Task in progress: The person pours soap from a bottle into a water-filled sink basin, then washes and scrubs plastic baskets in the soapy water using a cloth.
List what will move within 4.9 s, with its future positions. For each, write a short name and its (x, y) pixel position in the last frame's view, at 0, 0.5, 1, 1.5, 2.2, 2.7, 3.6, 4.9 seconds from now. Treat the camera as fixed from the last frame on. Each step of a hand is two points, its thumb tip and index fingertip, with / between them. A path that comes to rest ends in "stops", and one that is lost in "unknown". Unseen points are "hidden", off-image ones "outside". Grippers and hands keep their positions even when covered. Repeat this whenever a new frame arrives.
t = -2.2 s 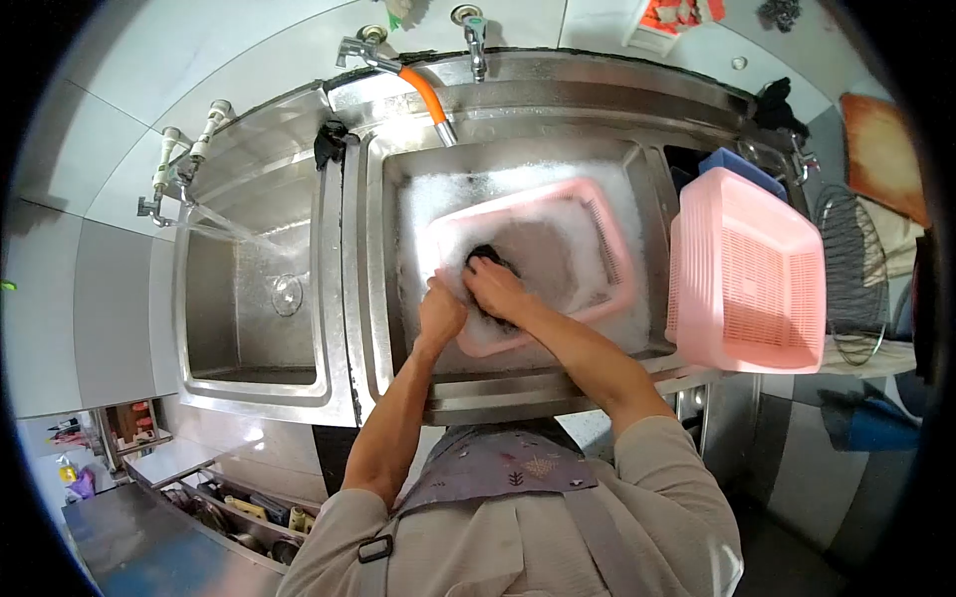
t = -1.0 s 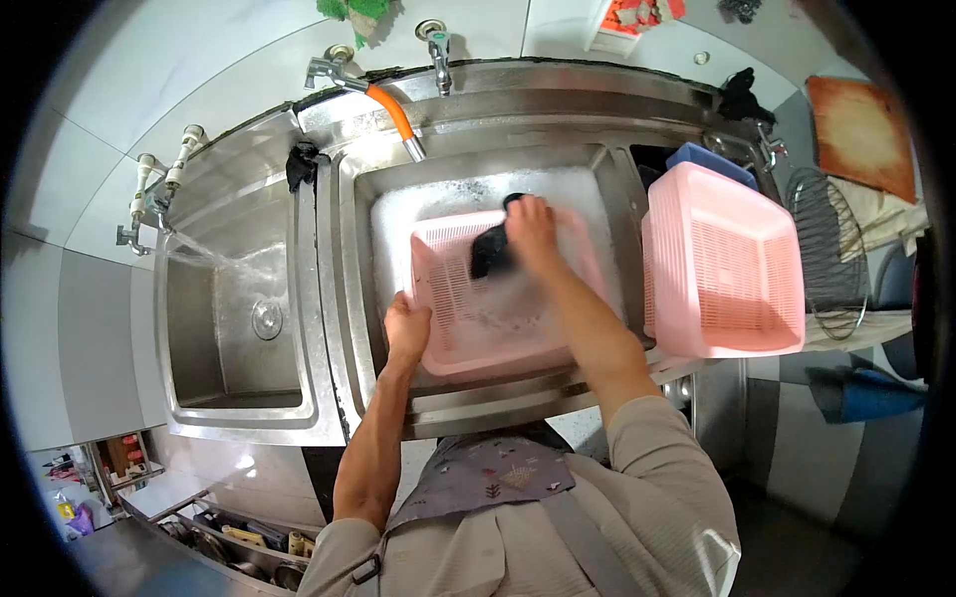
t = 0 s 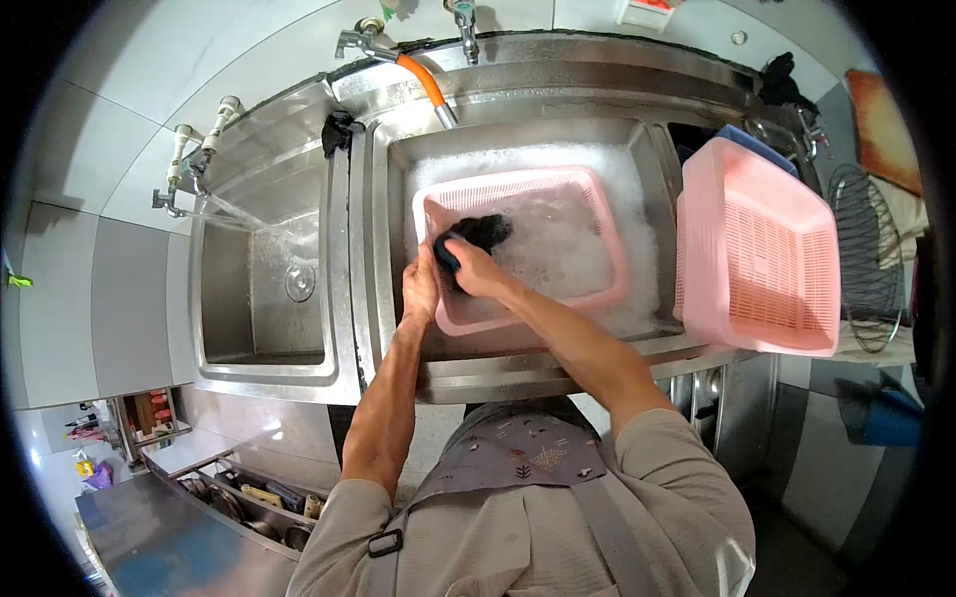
dark washing cloth: (474, 237) (511, 248) (486, 277) (558, 269) (517, 310) (502, 287) (557, 205) (552, 238)
left hand: (426, 245)/(438, 259) (435, 247)/(442, 257) (428, 243)/(436, 258) (433, 242)/(439, 256) (422, 237)/(433, 251) (422, 240)/(434, 249) (447, 261)/(449, 267) (437, 257)/(435, 267)
right hand: (457, 265)/(441, 242) (527, 238)/(535, 208) (506, 280)/(482, 260) (554, 289)/(564, 266) (535, 325)/(524, 297) (514, 286)/(511, 265) (589, 184)/(593, 168) (571, 226)/(562, 212)

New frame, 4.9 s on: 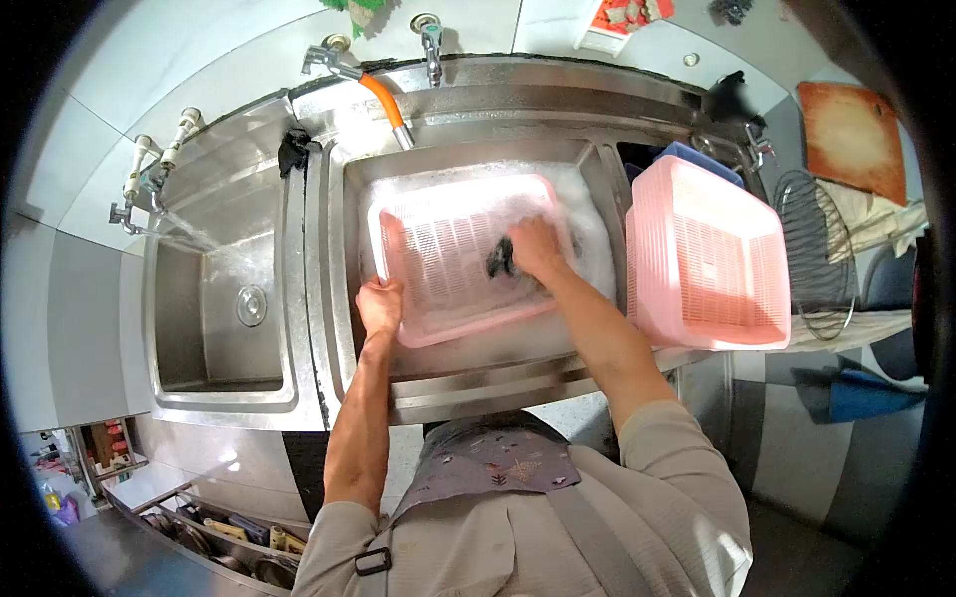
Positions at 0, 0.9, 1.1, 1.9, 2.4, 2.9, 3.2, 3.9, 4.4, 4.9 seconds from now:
pink plastic basket: (469, 257) (483, 264) (484, 259) (478, 255) (462, 245) (464, 239) (463, 237) (468, 240) (471, 246) (470, 250)
dark washing cloth: (503, 257) (509, 269) (459, 275) (460, 277) (464, 237) (434, 268) (453, 303) (431, 293) (481, 244) (423, 265)
right hand: (522, 245)/(513, 231) (472, 297)/(483, 279) (424, 309)/(434, 282) (443, 314)/(444, 297) (465, 231)/(457, 219) (425, 278)/(420, 258) (477, 314)/(468, 297) (431, 309)/(419, 292) (491, 235)/(504, 225) (426, 286)/(417, 277)

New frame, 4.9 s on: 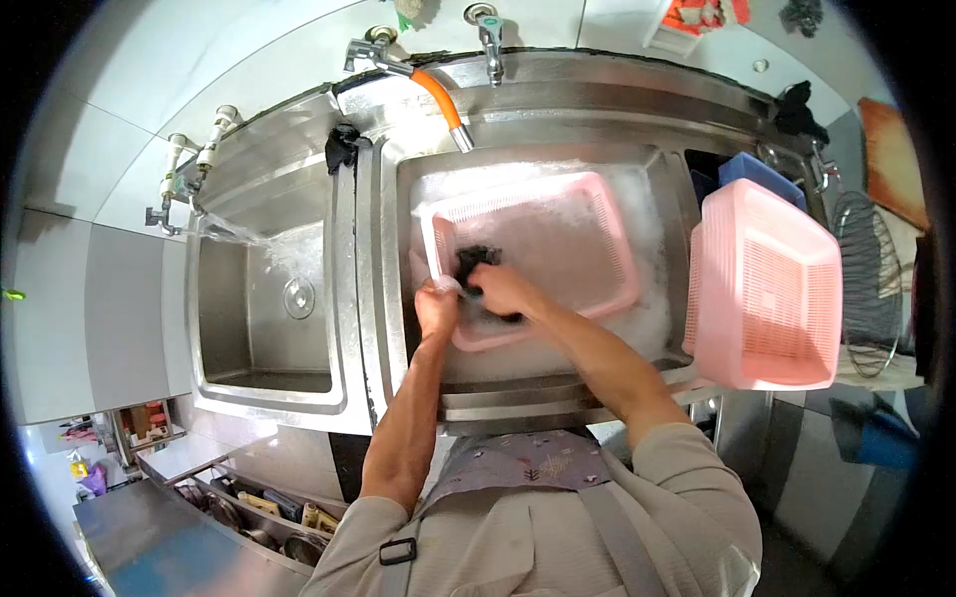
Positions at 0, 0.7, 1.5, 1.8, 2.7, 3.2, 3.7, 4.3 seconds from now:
pink plastic basket: (529, 257) (533, 258) (553, 255) (556, 268) (532, 300) (544, 257) (543, 232) (544, 249)
dark washing cloth: (480, 270) (507, 251) (469, 234) (485, 315) (600, 248) (582, 296) (616, 319) (546, 248)
left hand: (451, 286)/(445, 285) (450, 274)/(443, 290) (410, 263)/(464, 255) (412, 262)/(460, 256) (466, 259)/(456, 218) (455, 265)/(449, 242) (444, 260)/(435, 264) (434, 280)/(432, 270)
right hand: (482, 292)/(473, 282) (483, 287)/(472, 265) (459, 273)/(442, 260) (493, 353)/(480, 344) (637, 241)/(647, 232) (595, 302)/(599, 278) (629, 328)/(637, 277) (532, 289)/(532, 251)

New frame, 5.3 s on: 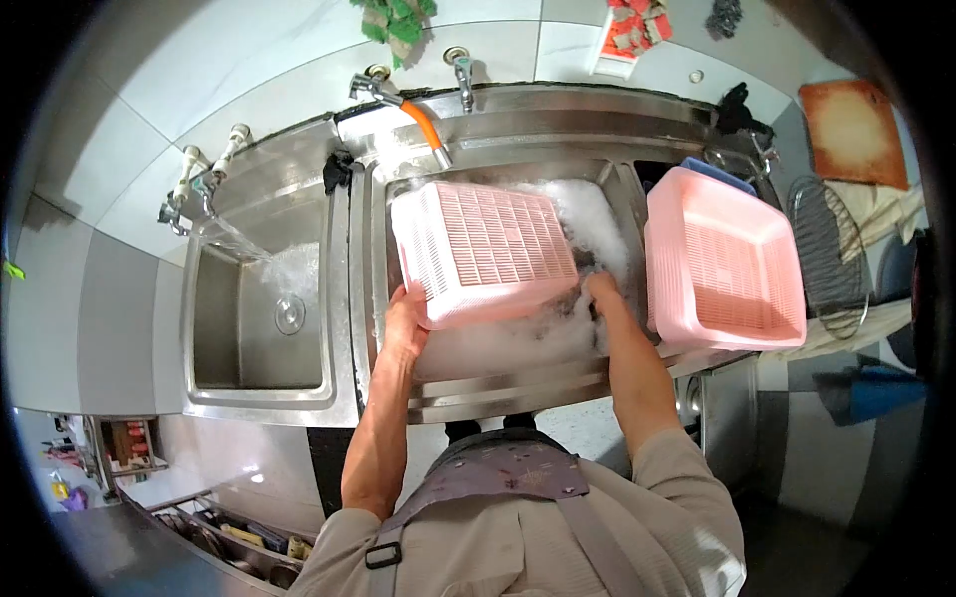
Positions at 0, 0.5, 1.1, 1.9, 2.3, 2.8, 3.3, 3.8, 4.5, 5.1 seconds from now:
pink plastic basket: (482, 251) (493, 255) (491, 274) (512, 253) (516, 279) (483, 284) (477, 241) (493, 226) (464, 260) (467, 179)
dark washing cloth: (589, 287) (476, 253) (584, 250) (484, 235) (516, 207) (583, 263) (516, 221) (500, 252) (578, 256) (578, 256)
left hand: (417, 284)/(424, 275) (426, 278)/(435, 288) (417, 294)/(426, 297) (447, 282)/(450, 270) (446, 308)/(450, 287) (409, 300)/(413, 288) (434, 249)/(441, 244) (440, 225)/(451, 225) (375, 274)/(395, 264) (328, 191)/(379, 198)
right hand: (586, 274)/(591, 271) (459, 296)/(456, 266) (599, 250)/(608, 238) (439, 269)/(435, 257) (482, 193)/(482, 193) (573, 251)/(582, 248) (511, 227)/(515, 213) (474, 305)/(462, 285) (564, 298)/(573, 249) (573, 240)/(568, 230)

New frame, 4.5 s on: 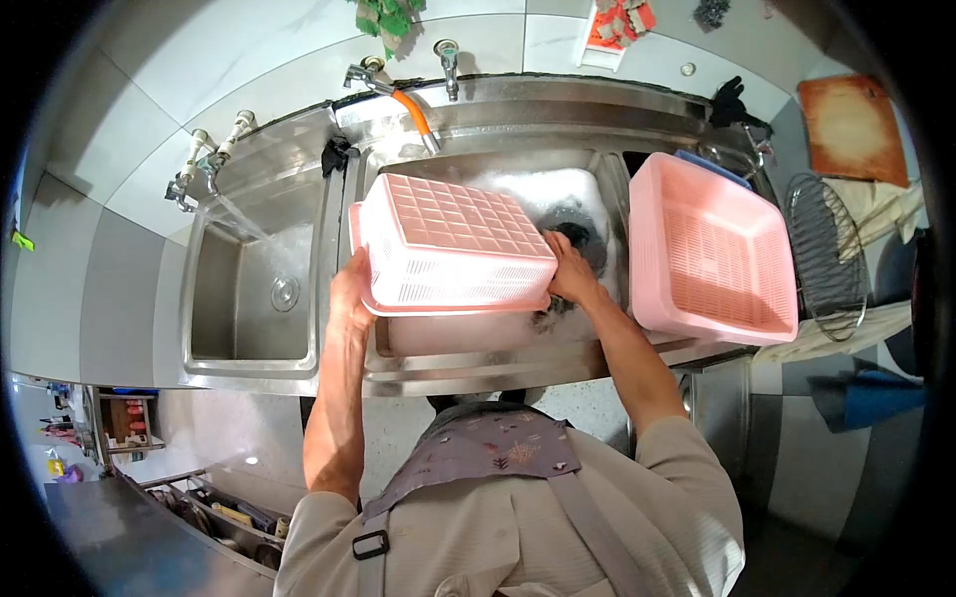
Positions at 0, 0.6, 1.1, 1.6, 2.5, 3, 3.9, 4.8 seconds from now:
pink plastic basket: (454, 245) (455, 164) (428, 224) (434, 233) (296, 254) (271, 274) stops
pink plastic basket: (717, 251) (717, 251) (717, 251) (717, 251) (717, 251) (717, 251) (710, 259) (745, 201)
left hand: (360, 250)/(380, 242) (313, 166)/(358, 173) (302, 276)/(326, 260) (304, 300)/(322, 280) (256, 335)/(259, 328) (267, 340)/(268, 329) (617, 288)/(600, 282) (647, 233)/(629, 245)
right hand: (547, 283)/(558, 235) (552, 222)/(548, 213) (541, 249)/(536, 238) (533, 241)/(525, 224) (304, 216)/(318, 228) (323, 254)/(337, 242) (797, 309)/(810, 314) (855, 266)/(852, 259)

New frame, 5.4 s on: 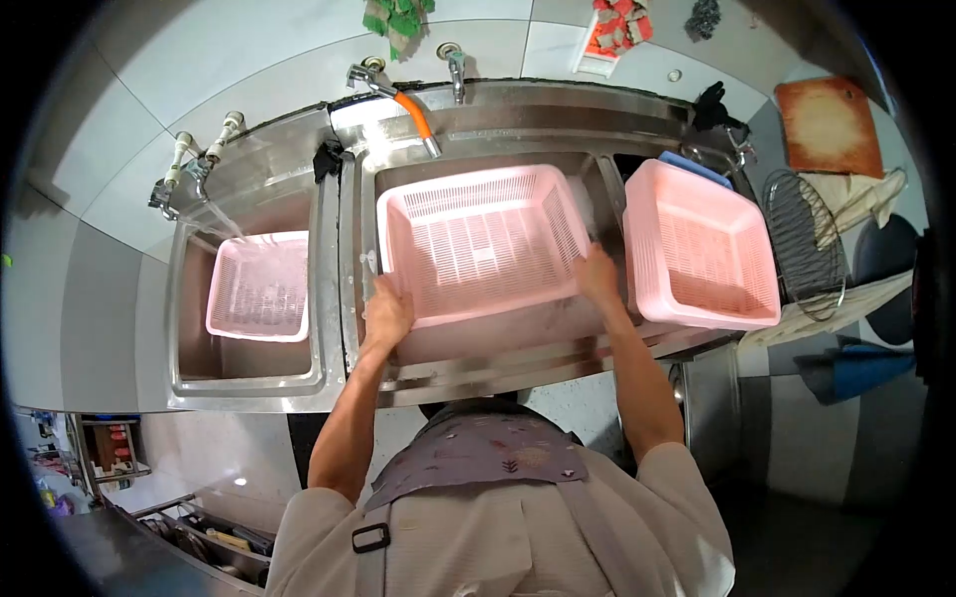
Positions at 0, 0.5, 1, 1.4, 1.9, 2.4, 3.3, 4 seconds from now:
pink plastic basket: (484, 245) (486, 272) (481, 271) (489, 271) (494, 275) (501, 277) stops
dark washing cloth: (572, 237) (572, 237) (588, 239) (542, 225) (433, 259) (516, 271) (513, 308) (439, 265)
left hand: (404, 293)/(384, 280) (417, 312)/(398, 299) (412, 305)/(390, 299) (423, 309)/(401, 298) (422, 315)/(402, 300) (423, 308)/(411, 298) (424, 282)/(415, 294) (427, 295)/(416, 296)
right hand: (580, 257)/(590, 253) (565, 262)/(579, 254) (572, 229)/(576, 237) (498, 210)/(498, 212) (435, 282)/(433, 258) (513, 265)/(521, 242) (514, 313)/(507, 298) (426, 247)/(415, 227)

